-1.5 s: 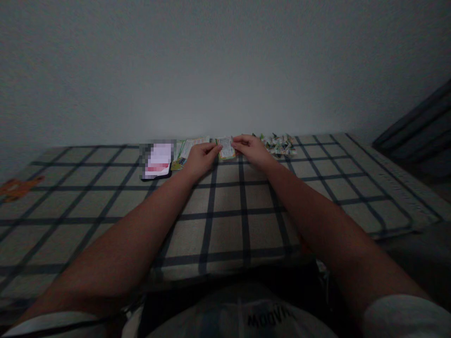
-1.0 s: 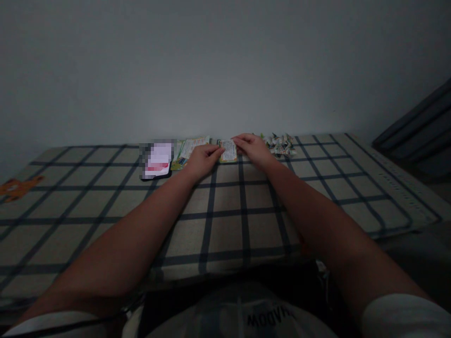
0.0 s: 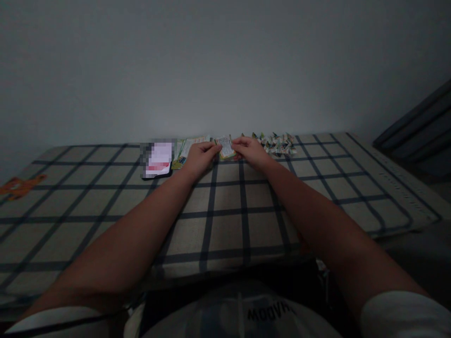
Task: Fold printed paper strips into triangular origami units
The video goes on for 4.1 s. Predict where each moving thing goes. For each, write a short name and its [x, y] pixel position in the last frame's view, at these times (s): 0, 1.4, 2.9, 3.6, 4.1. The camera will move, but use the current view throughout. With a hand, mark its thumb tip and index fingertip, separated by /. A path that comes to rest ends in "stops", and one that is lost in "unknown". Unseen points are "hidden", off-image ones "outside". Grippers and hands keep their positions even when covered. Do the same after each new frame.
left hand: [221, 146]/[215, 157] [220, 143]/[222, 148] [222, 148]/[222, 136] [225, 147]/[226, 144] [227, 146]/[226, 143]
right hand: [230, 148]/[230, 147] [231, 140]/[231, 136] [226, 149]/[223, 149] [228, 145]/[227, 147] [229, 143]/[229, 141]

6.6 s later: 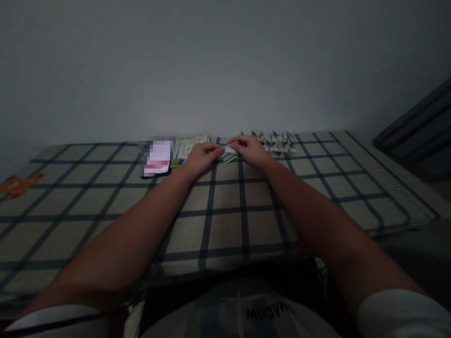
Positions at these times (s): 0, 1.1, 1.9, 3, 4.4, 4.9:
left hand: [225, 150]/[226, 152] [224, 151]/[223, 155] [223, 149]/[220, 153] [225, 155]/[223, 160] [223, 151]/[219, 158] [226, 151]/[223, 162]
right hand: [229, 145]/[226, 146] [226, 147]/[224, 149] [225, 143]/[229, 149] [227, 148]/[228, 150] [225, 143]/[227, 149] [226, 148]/[235, 152]

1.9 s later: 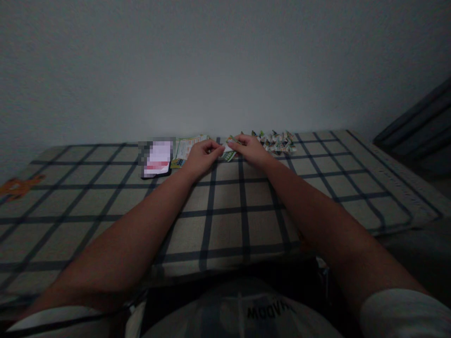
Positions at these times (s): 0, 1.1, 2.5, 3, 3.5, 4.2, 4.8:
green and white printed paper piece: [228, 151] [232, 155] [226, 146] [229, 149] [232, 151] [227, 142] [224, 138]
left hand: [224, 149]/[220, 153] [225, 154]/[223, 160] [223, 151]/[219, 158] [226, 151]/[224, 162] [229, 153]/[227, 163] [224, 146]/[223, 153] [223, 142]/[221, 148]

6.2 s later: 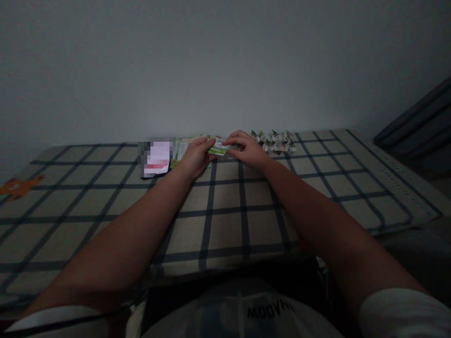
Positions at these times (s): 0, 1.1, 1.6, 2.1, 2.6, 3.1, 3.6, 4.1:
left hand: [218, 139]/[219, 140] [221, 141]/[222, 139] [226, 145]/[223, 143] [227, 147]/[225, 145] [226, 147]/[222, 146] [227, 147]/[222, 146] [225, 145]/[221, 145] [224, 144]/[219, 144]
right hand: [227, 151]/[221, 146] [226, 142]/[228, 144] [226, 136]/[230, 140] [227, 138]/[231, 140] [227, 134]/[231, 140] [228, 134]/[232, 141] [223, 142]/[231, 149] [224, 148]/[229, 153]

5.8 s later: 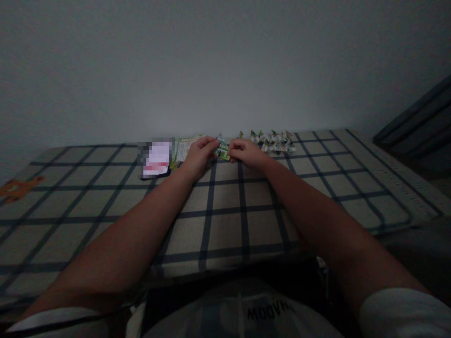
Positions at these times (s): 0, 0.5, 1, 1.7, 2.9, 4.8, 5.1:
green and white printed paper piece: [223, 149] [225, 156] [223, 160] [226, 156] [224, 149] [218, 147] [220, 147]
left hand: [220, 143]/[217, 145] [225, 149]/[221, 151] [226, 146]/[222, 150] [225, 144]/[216, 150] [224, 145]/[223, 144] [217, 143]/[216, 133] [216, 144]/[220, 142]
right hand: [227, 155]/[230, 155] [224, 151]/[231, 154] [222, 155]/[229, 158] [224, 151]/[232, 156] [224, 144]/[228, 150] [224, 155]/[219, 153] [224, 153]/[221, 154]

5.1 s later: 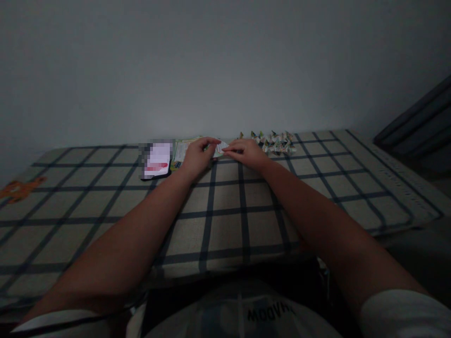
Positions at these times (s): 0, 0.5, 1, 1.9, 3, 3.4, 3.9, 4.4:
left hand: [216, 145]/[220, 143] [218, 150]/[223, 143] [223, 153]/[226, 144] [226, 149]/[226, 145] [227, 151]/[217, 134] [226, 149]/[215, 131] [224, 149]/[220, 133] [222, 148]/[220, 130]
right hand: [224, 154]/[221, 155] [224, 152]/[226, 154] [227, 153]/[232, 155] [227, 145]/[231, 147] [224, 151]/[232, 156] [227, 148]/[235, 154] [228, 147]/[233, 150] [229, 144]/[230, 147]

